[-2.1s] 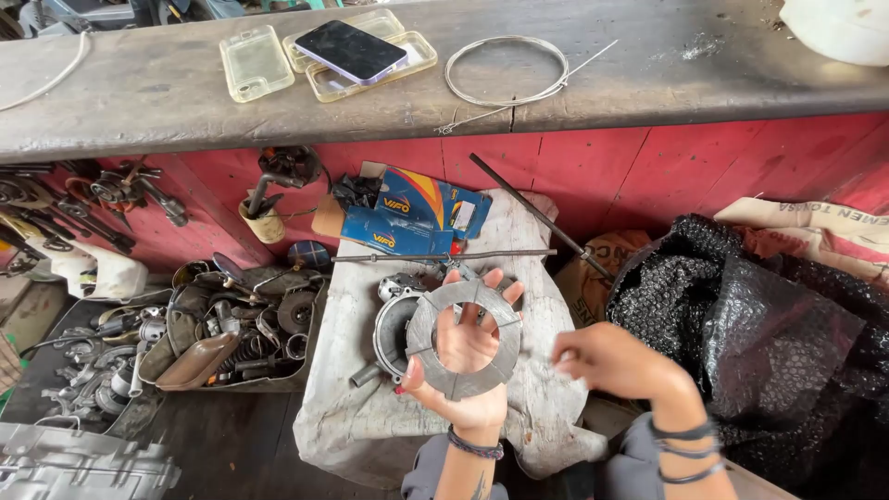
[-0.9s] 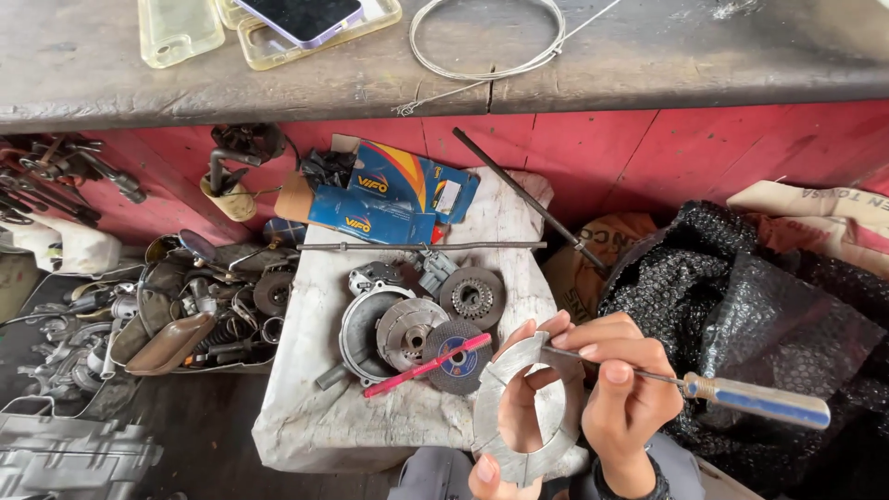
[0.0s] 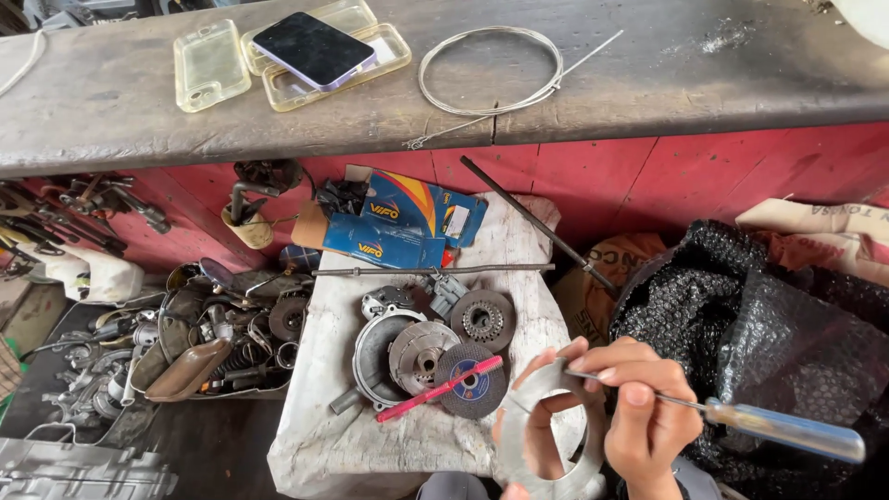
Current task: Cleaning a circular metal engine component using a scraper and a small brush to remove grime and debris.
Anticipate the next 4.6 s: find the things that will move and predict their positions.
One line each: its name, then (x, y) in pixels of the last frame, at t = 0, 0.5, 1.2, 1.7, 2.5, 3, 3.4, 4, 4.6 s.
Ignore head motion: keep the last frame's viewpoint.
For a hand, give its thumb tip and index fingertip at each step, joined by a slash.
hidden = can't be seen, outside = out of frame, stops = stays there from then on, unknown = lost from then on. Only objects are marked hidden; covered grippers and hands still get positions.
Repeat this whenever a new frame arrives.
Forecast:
blue-handled screwdriver: (722, 414) (713, 423) (710, 428) (709, 427) (714, 439) (720, 439) (723, 438) (723, 439) (721, 446)
left hand: (518, 472)/(552, 358) (507, 468)/(552, 361) (496, 472)/(545, 362) (509, 474)/(549, 362) (508, 476)/(554, 367) (512, 471)/(554, 368) (509, 483)/(556, 370) (512, 483)/(554, 371) (516, 471)/(549, 370)
right hand: (640, 385)/(609, 380) (628, 394)/(601, 387) (623, 397)/(596, 390) (628, 390)/(601, 383) (628, 401)/(606, 390) (629, 404)/(607, 393) stops

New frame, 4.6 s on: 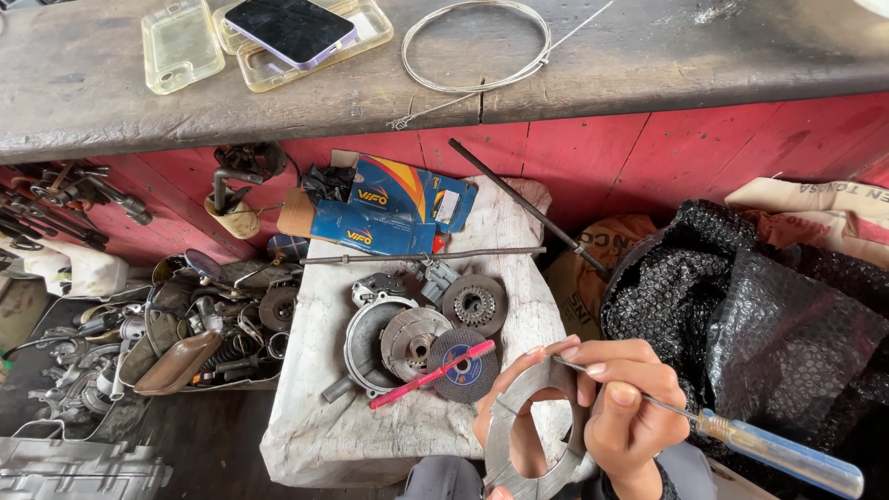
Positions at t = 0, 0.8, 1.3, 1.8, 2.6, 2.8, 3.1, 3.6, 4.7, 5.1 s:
left hand: (509, 455)/(541, 354) (498, 482)/(544, 360) (498, 489)/(544, 360) (497, 484)/(546, 358) (506, 451)/(544, 355) (496, 483)/(547, 355) (498, 481)/(550, 357) (500, 477)/(551, 357) (516, 472)/(550, 357) (516, 468)/(552, 360)

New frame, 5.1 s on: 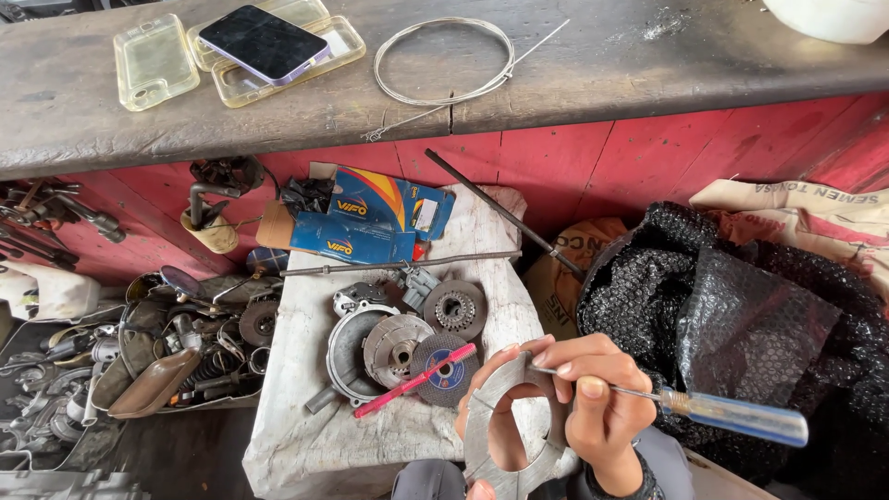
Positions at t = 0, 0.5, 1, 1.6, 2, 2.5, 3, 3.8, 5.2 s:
grooved metal ring plate: (517, 426) (513, 425) (510, 425) (508, 425) (508, 426) (509, 431) (503, 427) (496, 421) (494, 420)
left hand: (490, 458)/(524, 355) (489, 463)/(520, 354) (479, 466)/(518, 356) (488, 455)/(518, 355) (480, 459)/(519, 358) (470, 477)/(522, 362) (475, 466)/(522, 356) (461, 476)/(505, 350) (476, 419)/(499, 352)
right hand: (596, 379)/(567, 374) (591, 379)/(563, 375) (584, 382)/(560, 382) (585, 381)/(561, 376) (582, 382)/(560, 384) (585, 387)/(565, 393) (596, 382)/(576, 376) (593, 381)/(565, 376) (585, 377)/(561, 375)

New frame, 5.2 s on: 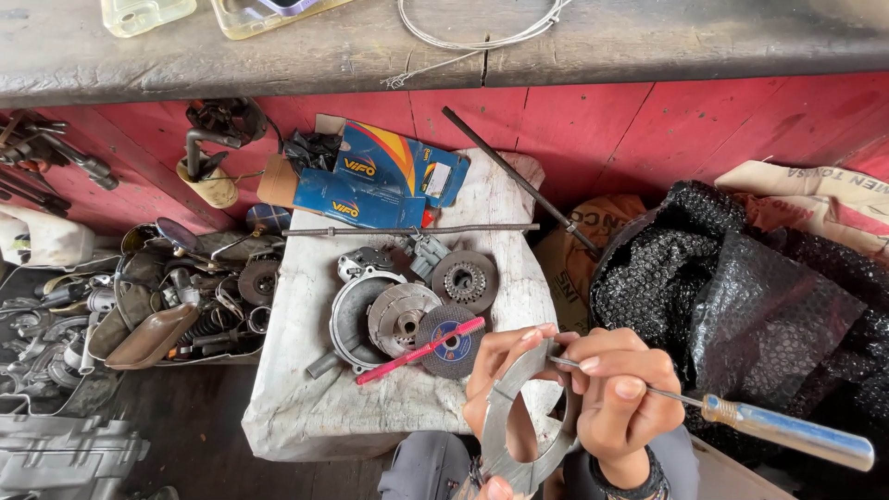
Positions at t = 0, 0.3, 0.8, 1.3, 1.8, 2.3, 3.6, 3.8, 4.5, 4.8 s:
left hand: (512, 415)/(537, 341) (508, 405)/(539, 339) (509, 427)/(540, 340) (501, 446)/(539, 336) (518, 424)/(542, 339) (509, 453)/(538, 333) (504, 433)/(538, 338) (502, 455)/(536, 333) (518, 414)/(542, 337) (528, 374)/(540, 334)

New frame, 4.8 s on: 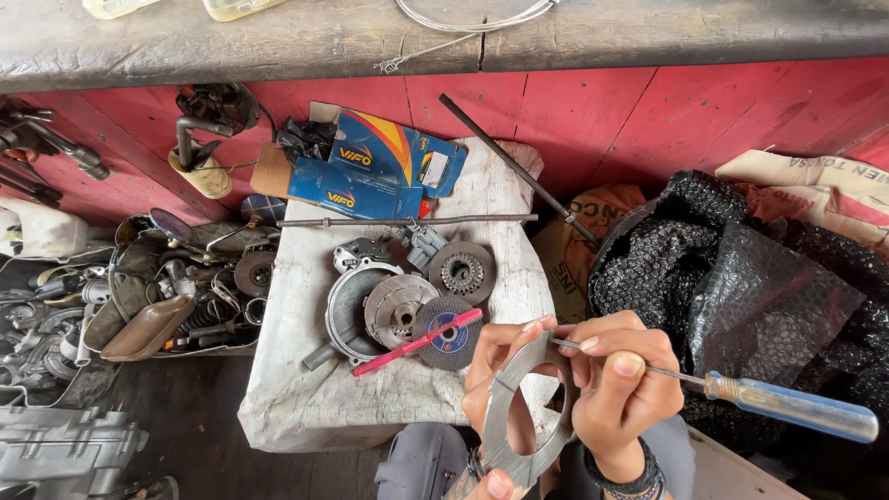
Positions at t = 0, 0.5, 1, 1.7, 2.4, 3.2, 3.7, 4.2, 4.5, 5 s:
blue-handled screwdriver: (721, 387) (724, 390) (722, 392) (725, 388) (723, 386) (725, 415) (676, 421) (677, 443) (673, 443) (683, 443)
left hand: (525, 370)/(538, 329) (500, 475)/(540, 336) (499, 457)/(539, 332) (498, 463)/(543, 334) (493, 471)/(542, 337) (470, 462)/(535, 326) (478, 432)/(544, 325) (480, 472)/(544, 328) (488, 478)/(546, 329) (489, 458)/(547, 330)
right hand: (632, 354)/(594, 349) (634, 355)/(597, 350) (627, 365)/(591, 364) (630, 357)/(597, 352) (631, 365)/(594, 362) (647, 387)/(602, 370) (592, 400)/(550, 386) (590, 414)/(550, 401) (586, 411)/(549, 403) (593, 413)/(555, 405)

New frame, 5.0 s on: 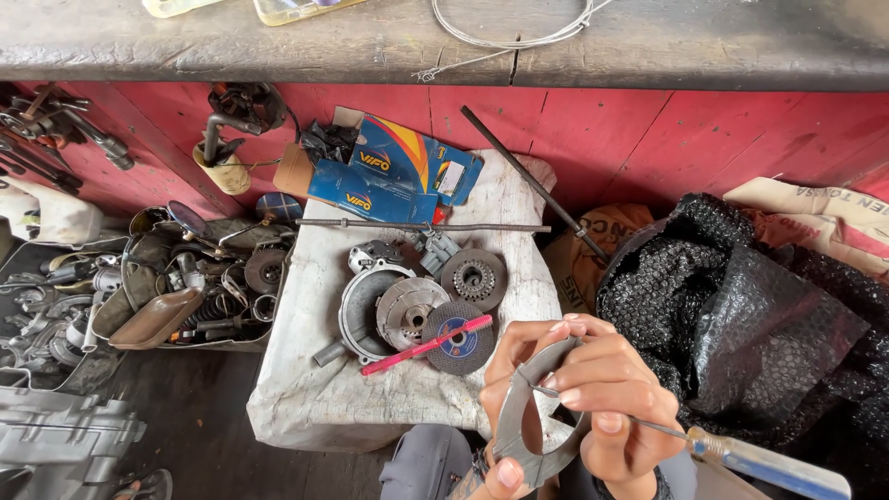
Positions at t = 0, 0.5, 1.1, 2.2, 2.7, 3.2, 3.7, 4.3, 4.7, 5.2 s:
left hand: (512, 446)/(567, 331) (512, 439)/(564, 330) (511, 451)/(564, 329) (516, 426)/(565, 326) (513, 457)/(568, 329) (517, 450)/(564, 328) (515, 460)/(566, 329) (513, 454)/(566, 329) (519, 448)/(565, 328) (515, 458)/(566, 330)

